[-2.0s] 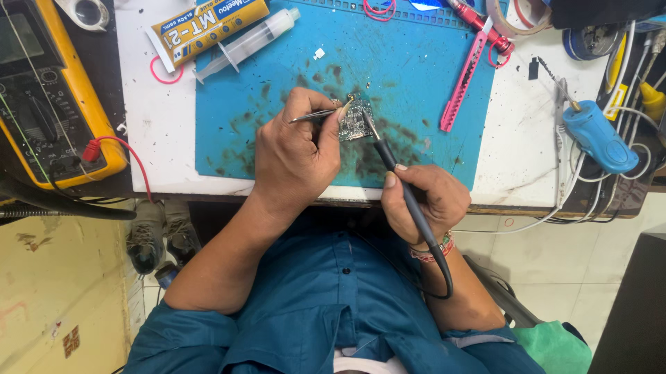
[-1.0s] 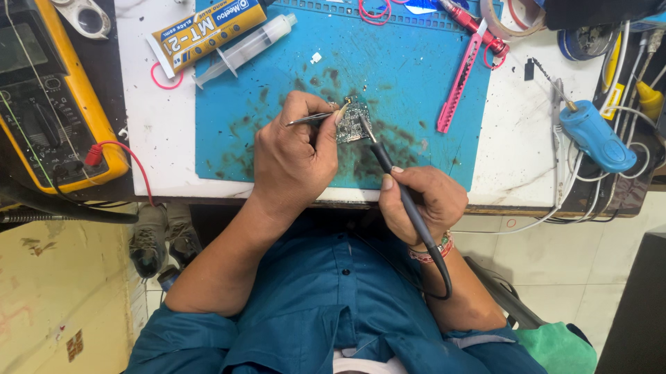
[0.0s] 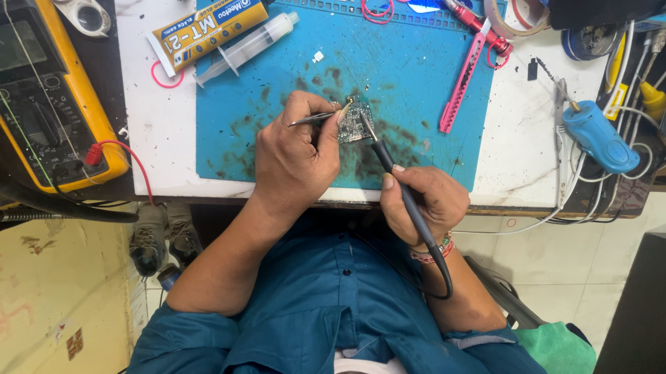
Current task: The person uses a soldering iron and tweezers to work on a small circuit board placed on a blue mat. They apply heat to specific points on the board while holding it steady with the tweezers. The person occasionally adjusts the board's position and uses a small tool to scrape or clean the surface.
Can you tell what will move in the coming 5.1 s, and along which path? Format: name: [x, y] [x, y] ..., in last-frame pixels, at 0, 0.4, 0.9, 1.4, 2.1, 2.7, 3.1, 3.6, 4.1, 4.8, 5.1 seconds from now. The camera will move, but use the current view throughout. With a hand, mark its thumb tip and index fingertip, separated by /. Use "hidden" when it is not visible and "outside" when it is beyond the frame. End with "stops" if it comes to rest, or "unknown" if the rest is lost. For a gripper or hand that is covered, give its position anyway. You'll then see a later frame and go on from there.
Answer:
black-handled soldering iron: [402, 188] [402, 188] [403, 187] [403, 188] [401, 189] [402, 189] [402, 189] [404, 191] [411, 173] [388, 129] [421, 167]
metal tweezers: [313, 118] [312, 118] [312, 117] [313, 119] [313, 118] [312, 118] [312, 118] [313, 119] [305, 122] [290, 119] [317, 125]
left hand: [340, 111]/[327, 109] [339, 111]/[326, 109] [339, 112]/[326, 109] [339, 113]/[326, 110] [339, 112]/[326, 110] [339, 112]/[326, 110] [339, 113]/[326, 110] [339, 114]/[326, 109] [337, 112]/[323, 109] [326, 112]/[314, 112] [348, 120]/[334, 117]
right hand: [392, 175]/[399, 169] [392, 175]/[399, 170] [392, 174]/[399, 169] [393, 175]/[400, 169] [391, 176]/[398, 171] [391, 177]/[399, 172] [391, 177]/[397, 172] [393, 176]/[400, 173] [386, 162]/[400, 141] [355, 127]/[385, 88] [401, 147]/[407, 128]

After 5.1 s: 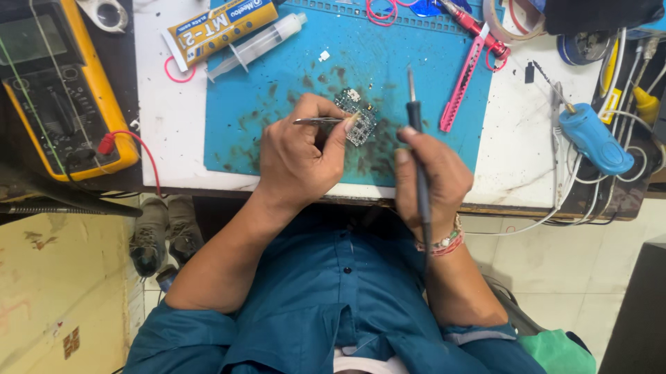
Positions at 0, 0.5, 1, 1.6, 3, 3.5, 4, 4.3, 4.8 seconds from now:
black-handled soldering iron: [420, 164] [400, 147] [403, 188] stops
small green circuit board: [354, 116] [349, 100] stops
right hand: [401, 145]/[407, 126] [373, 132]/[388, 107] [387, 171]/[399, 168] [384, 172]/[393, 168] stops

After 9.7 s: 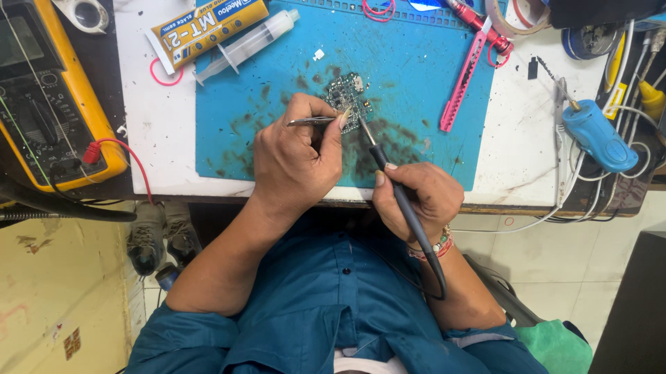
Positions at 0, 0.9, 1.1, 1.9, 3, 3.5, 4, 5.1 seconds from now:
black-handled soldering iron: [399, 190] [400, 195] [399, 196] [397, 170] [394, 194] stops
left hand: [341, 117]/[328, 114] [341, 118]/[329, 115] [340, 121]/[327, 118] [345, 113]/[333, 108] [333, 113]/[319, 110] stops

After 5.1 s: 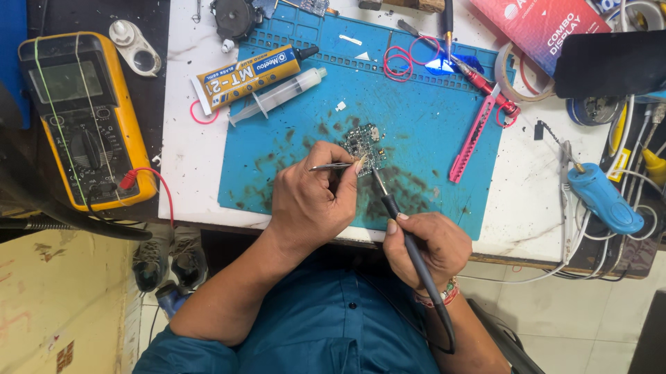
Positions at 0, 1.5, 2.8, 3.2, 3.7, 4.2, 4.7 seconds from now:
black-handled soldering iron: [409, 240] [424, 235] [408, 242] stops
metal tweezers: [333, 166] [317, 166] [315, 174] [323, 175] stops
left hand: [357, 163]/[345, 160] [352, 160]/[338, 157] [346, 170]/[335, 169] stops
right hand: [393, 219]/[403, 217] [406, 215]/[419, 202] [390, 222]/[402, 216] [388, 222]/[398, 216] stops

